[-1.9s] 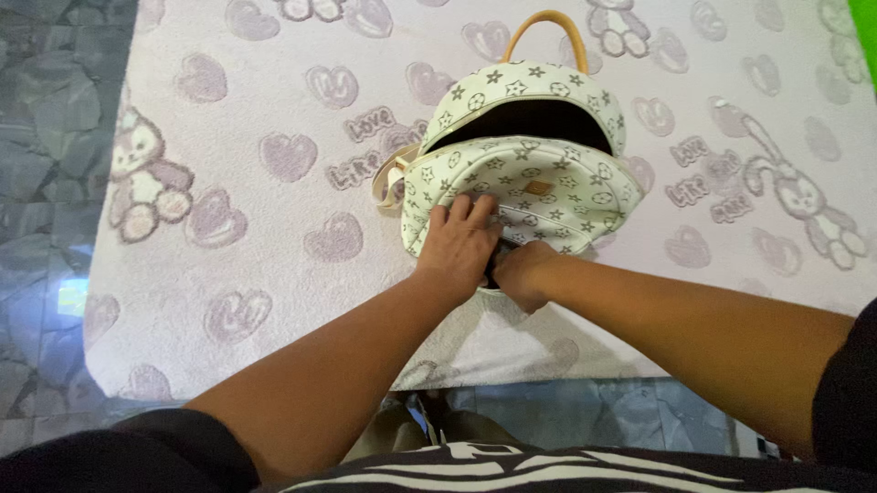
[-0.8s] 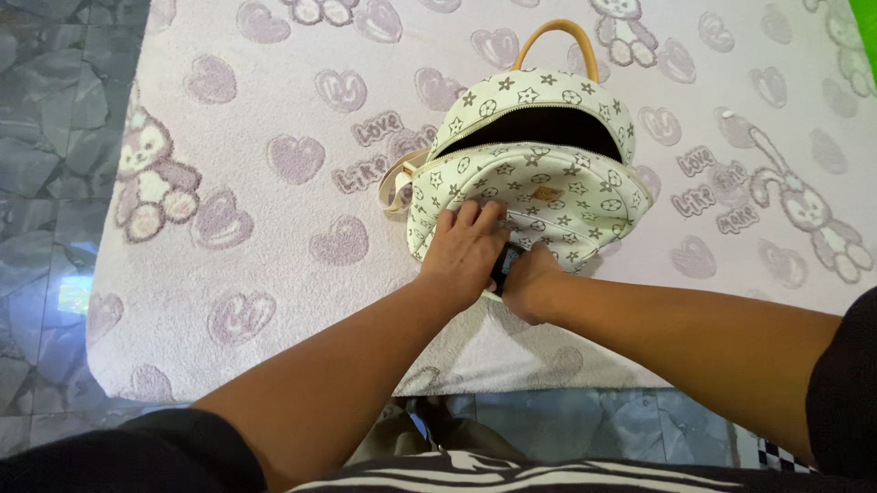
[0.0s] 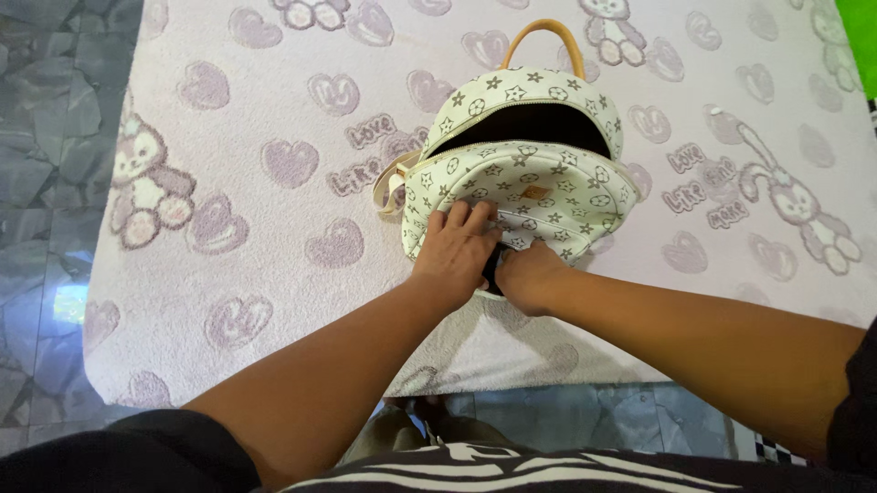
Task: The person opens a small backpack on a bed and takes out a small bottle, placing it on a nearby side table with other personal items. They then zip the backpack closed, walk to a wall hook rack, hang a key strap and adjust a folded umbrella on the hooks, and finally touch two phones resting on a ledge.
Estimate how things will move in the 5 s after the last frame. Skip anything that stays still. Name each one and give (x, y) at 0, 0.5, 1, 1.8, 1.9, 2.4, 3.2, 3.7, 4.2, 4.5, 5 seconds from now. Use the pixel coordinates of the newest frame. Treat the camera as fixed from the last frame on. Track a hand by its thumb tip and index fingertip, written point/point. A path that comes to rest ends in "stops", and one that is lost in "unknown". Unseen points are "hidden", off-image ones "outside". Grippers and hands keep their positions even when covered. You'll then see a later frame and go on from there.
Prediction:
small white patterned backpack: (521, 173) (515, 172) (514, 171) (489, 156) (489, 156) (489, 156) (489, 156) (489, 156) (489, 156) hidden hidden
small glass bottle of green liquid: hidden hidden (535, 258) (601, 288) (597, 282) (516, 303) (249, 395) outside outside outside outside
left hand: (482, 284)/(496, 234) (481, 285)/(495, 235) (490, 292)/(506, 240) (627, 273)/(617, 273) (626, 275)/(616, 270) (544, 296)/(524, 291) (210, 389)/(271, 347) outside outside outside outside
right hand: (521, 291)/(515, 281) (516, 305)/(513, 281) (552, 263)/(546, 241) (600, 190)/(630, 210) (597, 184)/(634, 212) (513, 215)/(555, 243) (152, 339)/(263, 320) outside outside outside unknown

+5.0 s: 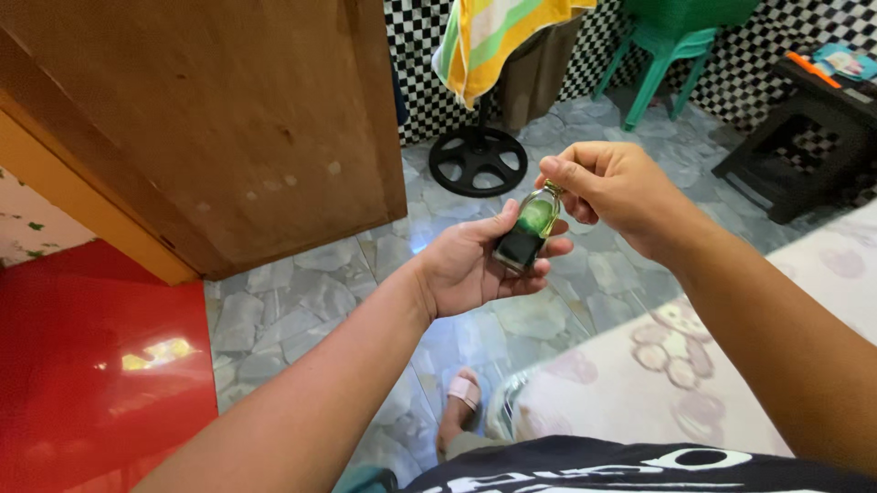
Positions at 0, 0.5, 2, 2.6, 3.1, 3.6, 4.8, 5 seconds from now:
small glass bottle of green liquid: (529, 229) (496, 109) (553, 10) (632, 15) (738, 2) (802, 3) outside outside
left hand: (510, 197)/(558, 224) (493, 94)/(514, 110) (561, 8)/(568, 23) (641, 12)/(643, 28) outside/(747, 15) (812, 3)/(810, 18) outside outside
right hand: (547, 162)/(546, 188) (523, 43)/(502, 75) outside outside outside outside outside outside

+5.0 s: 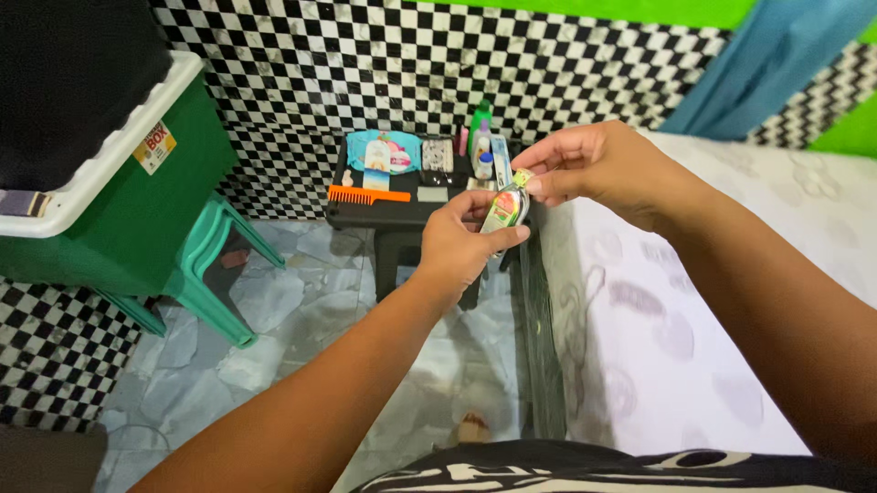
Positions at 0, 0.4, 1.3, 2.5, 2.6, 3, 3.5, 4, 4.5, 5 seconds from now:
small glass bottle of green liquid: (506, 212) (506, 159) (472, 112) (464, 152) stops
left hand: (525, 233)/(504, 204) (527, 166)/(503, 147) (465, 115)/(450, 101) (452, 148)/(439, 146) (454, 148)/(441, 146) (452, 146)/(441, 147) (453, 141)/(441, 140) (450, 100)/(433, 94) (468, 72)/(435, 30) (487, 55)/(459, 6)
right hand: (536, 187)/(519, 170) (526, 120)/(528, 117) (480, 82)/(483, 75) (468, 140)/(472, 133) (466, 140)/(471, 134) (464, 141)/(471, 135) (464, 130)/(462, 123) (471, 104)/(469, 74) (479, 64)/(482, 12) (486, 47)/outside

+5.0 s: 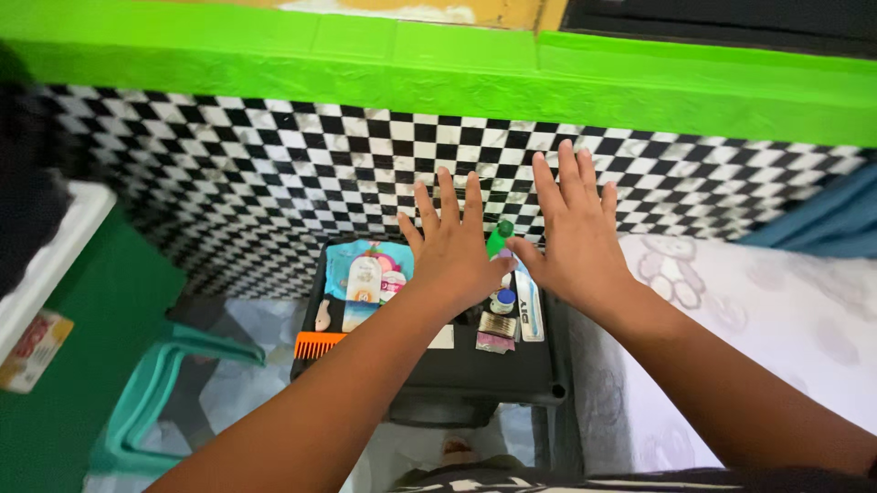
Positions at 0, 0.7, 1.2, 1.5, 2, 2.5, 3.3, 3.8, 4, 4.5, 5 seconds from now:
left hand: (514, 261)/(469, 176) (556, 351)/(561, 234) outside/(741, 398) outside outside unknown
right hand: (513, 247)/(540, 159) (572, 327)/(654, 251) outside outside unknown

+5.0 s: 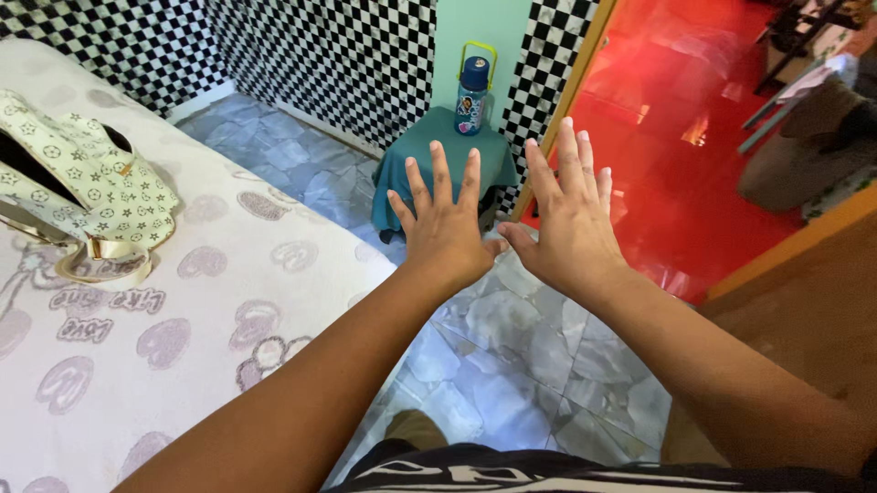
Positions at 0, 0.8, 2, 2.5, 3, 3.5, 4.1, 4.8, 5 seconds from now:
left hand: (504, 249)/(471, 153) (462, 99)/(434, 27) (404, 29)/outside (358, 24)/outside (263, 9)/outside (196, 13)/outside (125, 17)/outside (79, 10)/outside (82, 31)/(19, 31)
right hand: (504, 233)/(533, 143) (460, 90)/(471, 16) (406, 16)/outside (357, 7)/outside (269, 0)/outside outside outside outside (69, 9)/outside

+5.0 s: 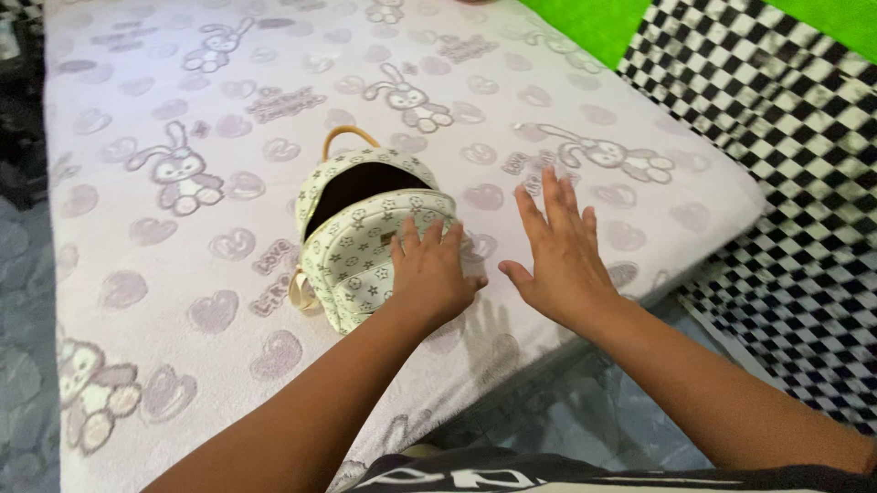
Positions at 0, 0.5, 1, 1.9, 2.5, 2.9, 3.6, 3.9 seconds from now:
small white patterned backpack: (367, 236) (381, 235) (384, 234) (390, 238) (392, 238) (386, 237) stops
key with black strap: hidden hidden hidden hidden hidden (410, 307) (406, 266) (394, 251)
left hand: (484, 282)/(457, 218) (391, 294)/(394, 291) (378, 331)/(385, 318) (370, 348)/(396, 325) (368, 355)/(397, 328) (369, 342)/(396, 329) (387, 291)/(388, 280) (381, 230)/(377, 234)
right hand: (504, 270)/(523, 189) (452, 282)/(437, 264) (443, 303)/(419, 305) (415, 321)/(407, 336) (419, 322)/(406, 328) (444, 298)/(432, 307) (424, 256)/(417, 253) (406, 238)/(389, 222)

